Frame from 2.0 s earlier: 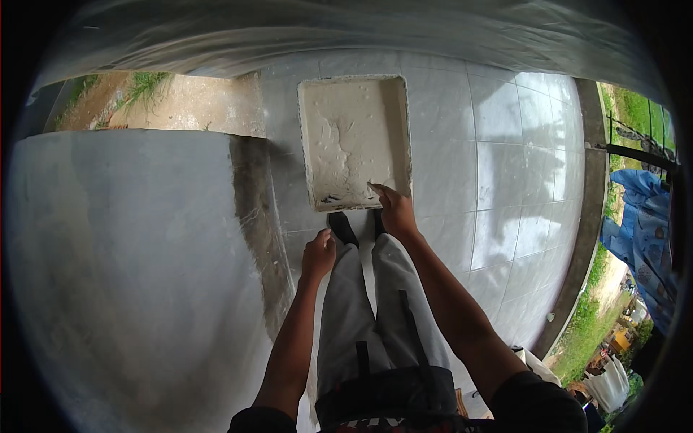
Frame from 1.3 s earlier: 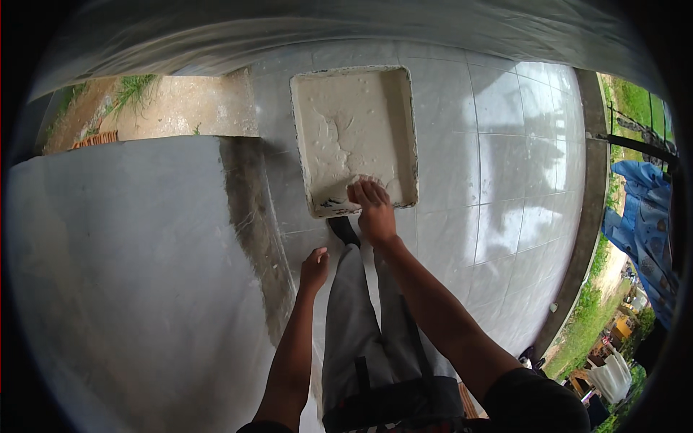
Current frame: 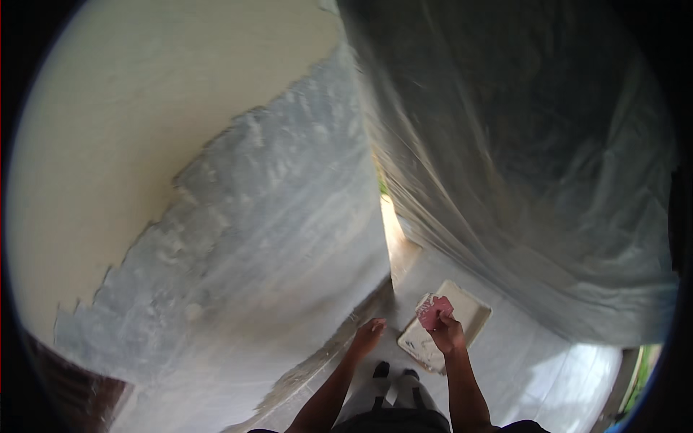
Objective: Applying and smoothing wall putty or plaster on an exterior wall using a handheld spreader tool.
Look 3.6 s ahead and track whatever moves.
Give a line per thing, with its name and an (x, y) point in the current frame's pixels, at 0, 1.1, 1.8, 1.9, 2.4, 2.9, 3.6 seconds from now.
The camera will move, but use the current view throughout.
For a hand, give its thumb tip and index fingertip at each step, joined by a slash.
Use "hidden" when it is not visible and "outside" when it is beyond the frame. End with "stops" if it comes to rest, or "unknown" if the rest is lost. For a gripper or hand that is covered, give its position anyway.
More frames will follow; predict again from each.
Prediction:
red plastic putty spreader: (434, 313) (153, 345) (89, 340) (77, 345) (67, 324) (81, 321) (73, 319)
left hand: (381, 328)/(382, 321) (154, 396)/(121, 381) (104, 378)/(75, 361) (99, 372)/(70, 358) stops
right hand: (444, 314)/(441, 299) (166, 354)/(150, 331) (98, 350)/(84, 334) (86, 351)/(69, 339) (81, 338)/(64, 333) (95, 335)/(77, 330) (87, 333)/(69, 328)

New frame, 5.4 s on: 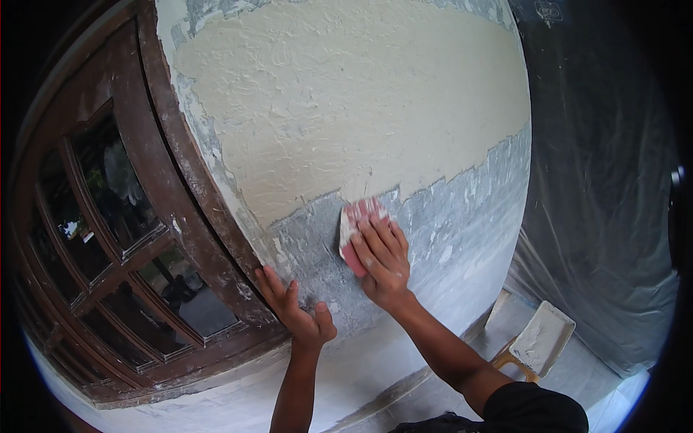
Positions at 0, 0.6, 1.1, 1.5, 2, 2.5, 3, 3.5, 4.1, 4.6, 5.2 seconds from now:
red plastic putty spreader: (365, 234) (364, 213) (363, 234) (367, 235) (373, 213) (371, 221) (369, 228) (372, 209) (379, 237) (368, 218) (375, 238)
right hand: (365, 250)/(354, 233) (368, 238)/(356, 225) (365, 252)/(351, 238) (368, 251)/(355, 239) (374, 235)/(362, 219) (372, 242)/(361, 225) (370, 248)/(357, 233) (373, 234)/(359, 219) (374, 253)/(363, 240) (368, 244)/(356, 229) (373, 255)/(360, 241)

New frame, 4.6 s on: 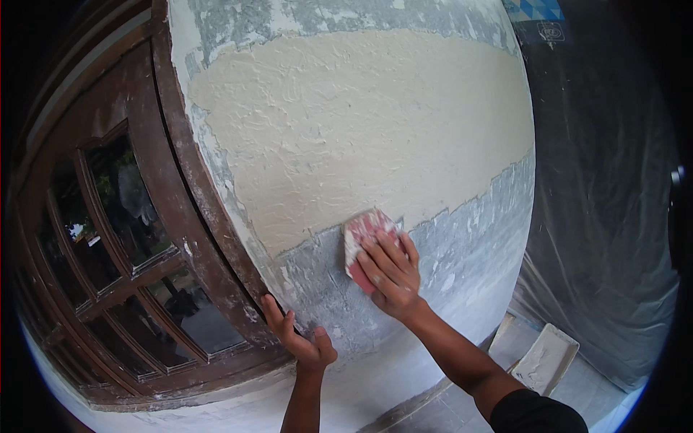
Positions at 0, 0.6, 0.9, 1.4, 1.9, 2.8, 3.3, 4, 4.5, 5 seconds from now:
red plastic putty spreader: (371, 247) (377, 266) (380, 252) (387, 242) (367, 251) (391, 264) (391, 241) (376, 279) (370, 245) (385, 256)
right hand: (370, 271)/(359, 257) (375, 282)/(363, 268) (380, 271)/(368, 257) (384, 260)/(373, 245) (373, 274)/(358, 260) (387, 276)/(376, 266) (388, 263)/(376, 249) (374, 291)/(360, 281) (368, 270)/(353, 255) (386, 274)/(374, 259)

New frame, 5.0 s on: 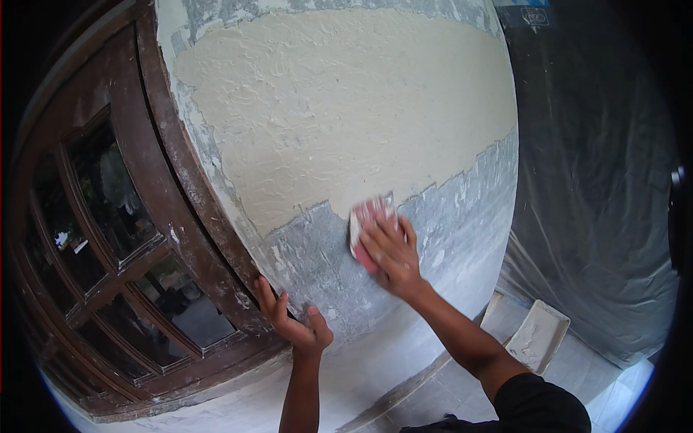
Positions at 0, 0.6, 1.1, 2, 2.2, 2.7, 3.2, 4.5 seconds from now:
red plastic putty spreader: (374, 233) (380, 205) (365, 253) (366, 222) (366, 261) (374, 236) (370, 217) (546, 286)
left hand: (310, 306)/(283, 291) (309, 307)/(281, 291) (309, 306)/(283, 291) (308, 305)/(283, 290) (309, 306)/(284, 291) (308, 306)/(283, 290) (309, 305)/(283, 290) (516, 301)/(517, 279)
right hand: (376, 251)/(363, 236) (380, 233)/(369, 213) (370, 260)/(355, 247) (367, 244)/(351, 230) (367, 271)/(352, 263) (373, 253)/(361, 241) (372, 237)/(360, 220) (542, 302)/(542, 282)

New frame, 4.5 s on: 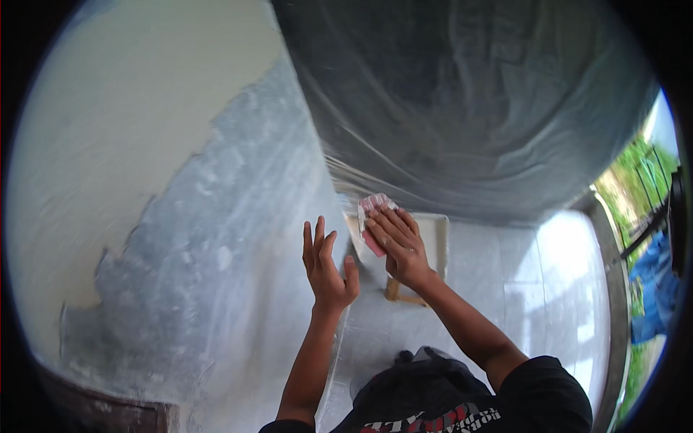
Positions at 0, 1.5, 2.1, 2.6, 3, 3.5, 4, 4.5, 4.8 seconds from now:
red plastic putty spreader: (378, 222) (415, 277) (412, 275) (411, 276) (426, 267) (359, 224) (312, 185) (324, 176) (330, 176)
left hand: (345, 257)/(330, 234) (371, 319)/(367, 309) (374, 319)/(370, 312) (369, 323)/(363, 317) (375, 310)/(368, 304) (341, 264)/(331, 252) (309, 246)/(295, 226) (315, 293)/(287, 283) (308, 305)/(282, 299)
right hand: (384, 240)/(368, 221) (415, 284)/(416, 271) (414, 283)/(413, 267) (411, 284)/(411, 270) (432, 267)/(430, 260) (368, 223)/(359, 216) (328, 186)/(311, 171) (345, 179)/(328, 166) (348, 183)/(333, 170)

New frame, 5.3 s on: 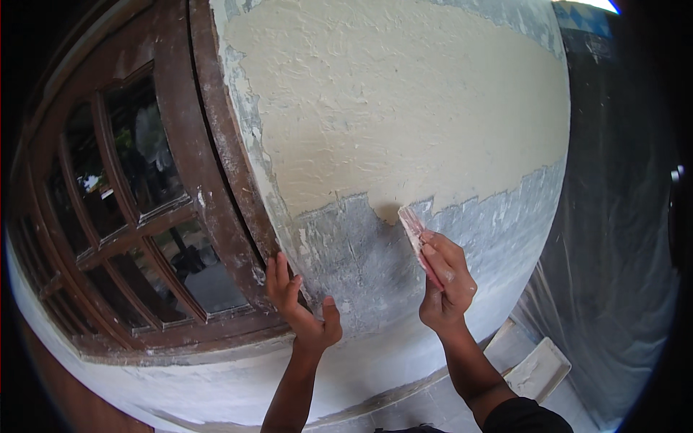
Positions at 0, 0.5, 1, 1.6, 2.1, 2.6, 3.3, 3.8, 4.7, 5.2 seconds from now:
red plastic putty spreader: (421, 246) (422, 236) (422, 251) (417, 256) (414, 232) (409, 233) (411, 234) (411, 250) (418, 232) (413, 242)
left hand: (328, 295)/(301, 276) (327, 299)/(303, 281) (323, 300)/(302, 282) (320, 301)/(298, 281) stops
right hand: (428, 265)/(423, 245) (415, 257)/(411, 244) (402, 268)/(404, 257) (408, 270)/(402, 258) (402, 257)/(397, 242) (401, 255)/(398, 239) (403, 255)/(398, 240) (401, 264)/(398, 250) (409, 256)/(406, 234) (406, 259)/(406, 237)

